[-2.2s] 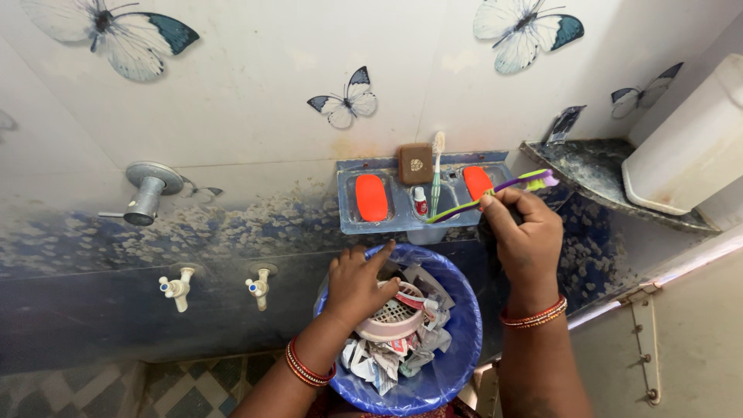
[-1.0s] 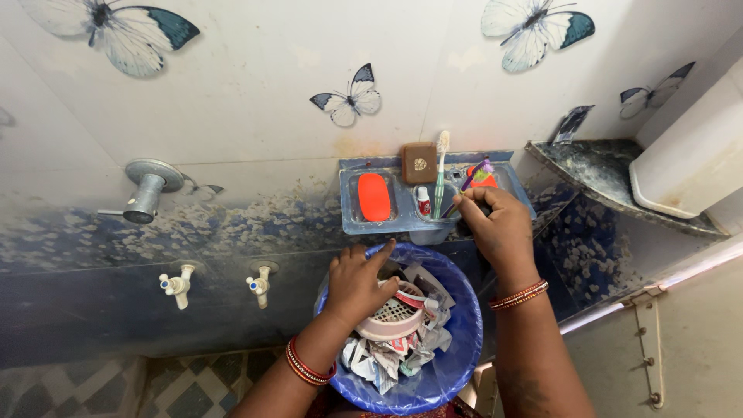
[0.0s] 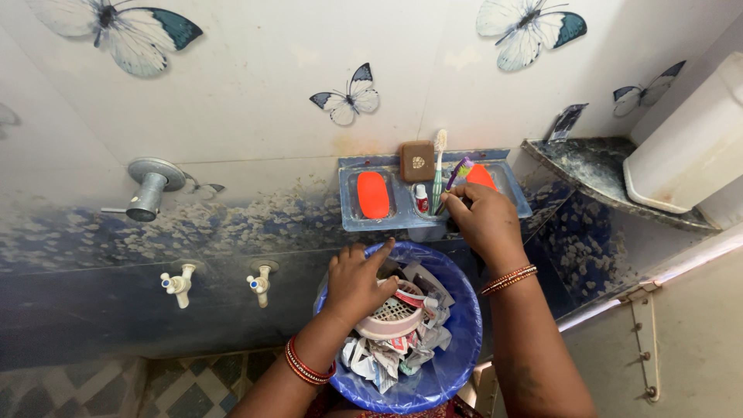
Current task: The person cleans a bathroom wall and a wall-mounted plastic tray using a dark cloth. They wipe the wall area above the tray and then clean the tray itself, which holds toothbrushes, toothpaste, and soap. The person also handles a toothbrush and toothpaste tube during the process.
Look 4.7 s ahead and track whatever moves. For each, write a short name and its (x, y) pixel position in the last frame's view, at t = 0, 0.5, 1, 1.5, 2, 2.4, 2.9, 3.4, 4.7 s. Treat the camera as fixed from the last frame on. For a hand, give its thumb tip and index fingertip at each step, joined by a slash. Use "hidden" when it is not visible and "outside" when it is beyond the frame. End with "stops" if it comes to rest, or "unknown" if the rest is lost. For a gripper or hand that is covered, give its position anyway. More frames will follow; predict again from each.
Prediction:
dark cloth: (453, 224) (456, 218) (455, 216) (453, 217) (457, 221) (549, 189) (531, 211) (504, 229) (482, 223)
right hand: (445, 196)/(451, 197) (450, 188)/(457, 195) (448, 188)/(454, 194) (447, 189)/(454, 191) (452, 194)/(457, 194) (536, 179)/(562, 162) (534, 217)/(531, 193) (504, 240)/(497, 215) (475, 242)/(477, 214)

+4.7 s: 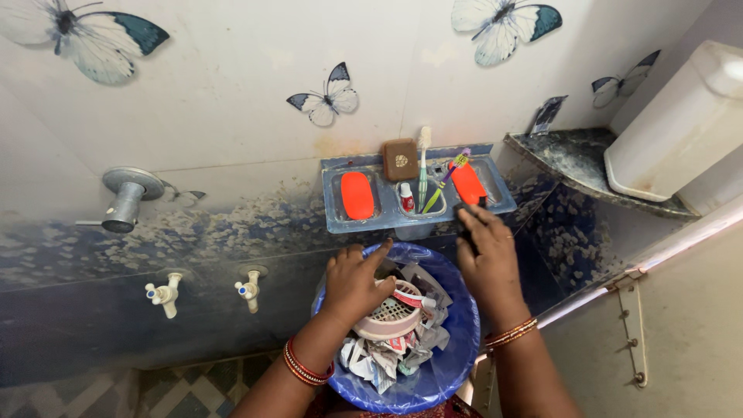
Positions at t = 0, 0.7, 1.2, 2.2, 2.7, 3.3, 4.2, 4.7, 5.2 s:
dark cloth: (467, 221) (437, 232) (492, 173) (391, 102) (536, 58) (470, 25) (379, 84) (488, 20) (369, 52)
blue lined waste bin with trash: (396, 327) (394, 327) (390, 327) (374, 324) (373, 325) (372, 326) (375, 328) (368, 328) (369, 326)
left hand: (391, 283)/(388, 242) (390, 284)/(386, 242) (384, 282)/(380, 240) (368, 281)/(360, 240) (365, 283)/(357, 242) (364, 284)/(356, 243) (369, 284)/(361, 244) (362, 284)/(353, 244) (362, 284)/(353, 243)
right hand: (461, 240)/(462, 212) (435, 255)/(428, 228) (497, 187)/(504, 158) (401, 125)/(385, 102) (524, 62)/(558, 14) (474, 41)/outside (391, 111)/(370, 93) (468, 52)/(488, 4) (365, 85)/(346, 64)

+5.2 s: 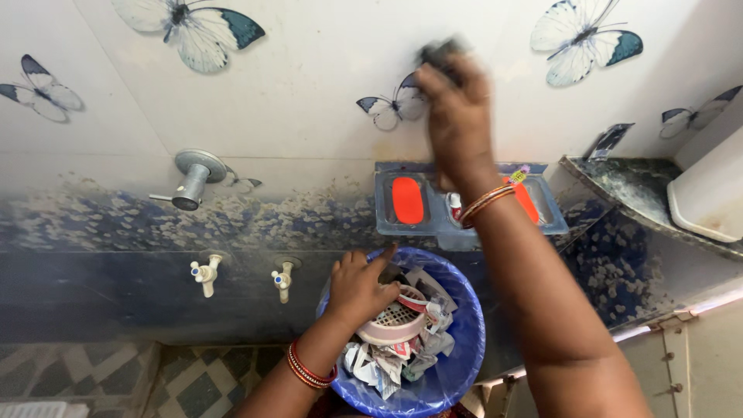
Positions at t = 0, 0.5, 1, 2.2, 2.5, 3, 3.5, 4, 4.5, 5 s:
dark cloth: (439, 60) (558, 17) (464, 29) (556, 14) (534, 19) (447, 32) (492, 9) (423, 113) (380, 155) (427, 93)
right hand: (429, 93)/(414, 71) (535, 52)/outside (466, 73)/(447, 40) (534, 40)/outside (515, 56)/(521, 5) (452, 76)/(434, 45) (474, 41)/outside (410, 153)/(401, 148) (378, 183)/(366, 180) (414, 122)/(391, 98)

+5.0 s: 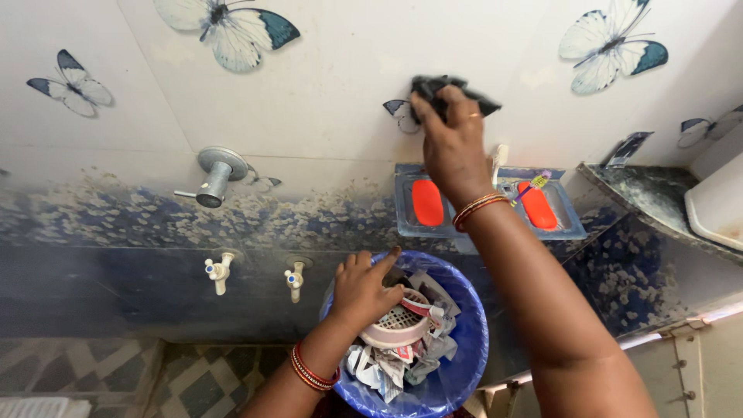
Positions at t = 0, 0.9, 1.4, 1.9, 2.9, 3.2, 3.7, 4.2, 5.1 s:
dark cloth: (447, 96) (528, 45) (461, 71) (547, 65) (447, 93) (373, 136) (375, 159) (375, 167) (373, 199)
blue lined waste bin with trash: (404, 337) (402, 337) (404, 339) (405, 339) (390, 336) (382, 336) (364, 336) (363, 337) (383, 342)
left hand: (400, 290)/(397, 249) (396, 293)/(392, 253) (399, 294)/(397, 253) (401, 294)/(400, 253) (387, 292)/(384, 250) (379, 291)/(378, 250) (363, 291)/(360, 253) (361, 290)/(359, 251) (373, 300)/(366, 261)
right hand: (433, 125)/(412, 100) (485, 91)/(518, 29) (458, 102)/(442, 79) (502, 116)/(511, 63) (432, 137)/(418, 106) (369, 180)/(358, 148) (350, 201)/(359, 166) (356, 213)/(355, 178) (376, 244)/(375, 213)

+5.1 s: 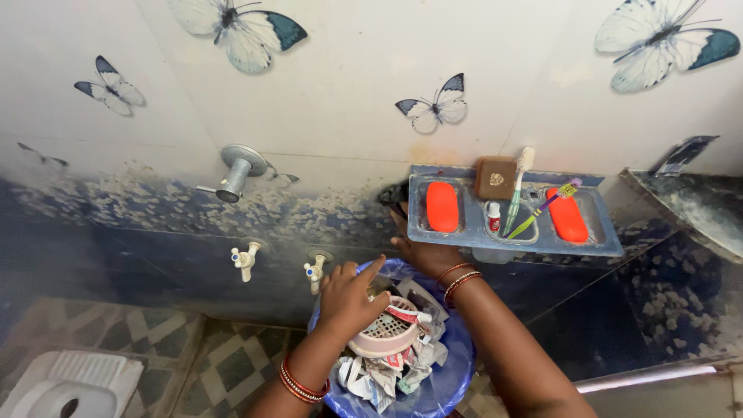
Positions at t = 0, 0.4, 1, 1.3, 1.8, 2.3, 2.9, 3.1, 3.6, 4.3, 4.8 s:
dark cloth: (395, 195) hidden hidden hidden (611, 196) (605, 202) hidden hidden hidden hidden hidden
blue lined waste bin with trash: (392, 341) (404, 347) (423, 351) (428, 347) (427, 341) (429, 343) (426, 345) (423, 344) (422, 344) (417, 344) (400, 345)
left hand: (386, 299)/(381, 258) (395, 304)/(392, 264) (416, 308)/(414, 269) (422, 304)/(420, 264) (422, 298)/(418, 259) (424, 300)/(421, 260) (420, 300)/(416, 261) (417, 300)/(413, 261) (414, 300)/(410, 261) (409, 300)/(402, 261) (389, 304)/(383, 265)
right hand: (395, 241)/(395, 210) (421, 250)/(421, 242) (480, 246)/(479, 232) (538, 235)/(543, 220) (551, 218)/(577, 203) (556, 221)/(556, 211) (543, 230)/(550, 218) (493, 248)/(492, 231) (553, 243)/(573, 229) (539, 239)/(555, 227) (466, 245)/(468, 237)

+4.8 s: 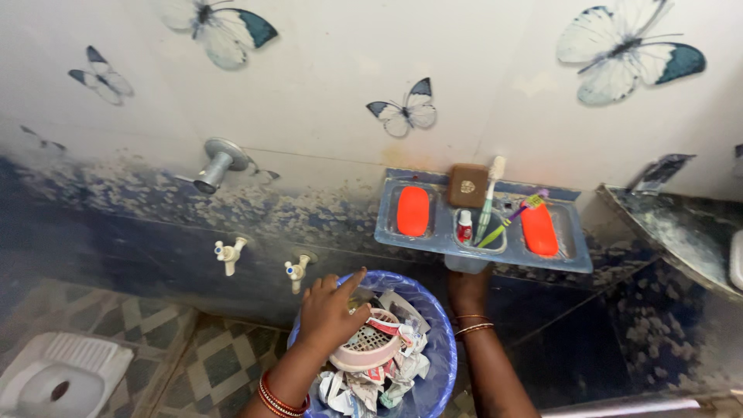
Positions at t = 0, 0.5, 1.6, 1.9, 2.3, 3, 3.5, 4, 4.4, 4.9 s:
dark cloth: hidden hidden hidden (392, 210) (407, 206) (381, 227) (408, 284) (488, 366) (497, 365) (487, 365)
blue lined waste bin with trash: (373, 353) (341, 347) (311, 330) (310, 330) (309, 331) (309, 332) (315, 335) (324, 336) (333, 333) (332, 332)
left hand: (366, 310)/(362, 271) (335, 303)/(332, 265) (309, 287)/(311, 250) (309, 288)/(311, 251) (307, 289)/(309, 252) (309, 288)/(311, 252) (318, 291)/(320, 254) (329, 291)/(334, 254) (341, 289)/(348, 252) (342, 288)/(350, 251)
right hand: (453, 256)/(455, 248) (420, 252)/(435, 239) (413, 238)/(430, 218) (388, 244)/(399, 219) (395, 235)/(418, 210) (380, 240)/(378, 231) (413, 275)/(416, 269) (516, 341)/(517, 339) (521, 344)/(528, 357) (522, 334)/(511, 340)

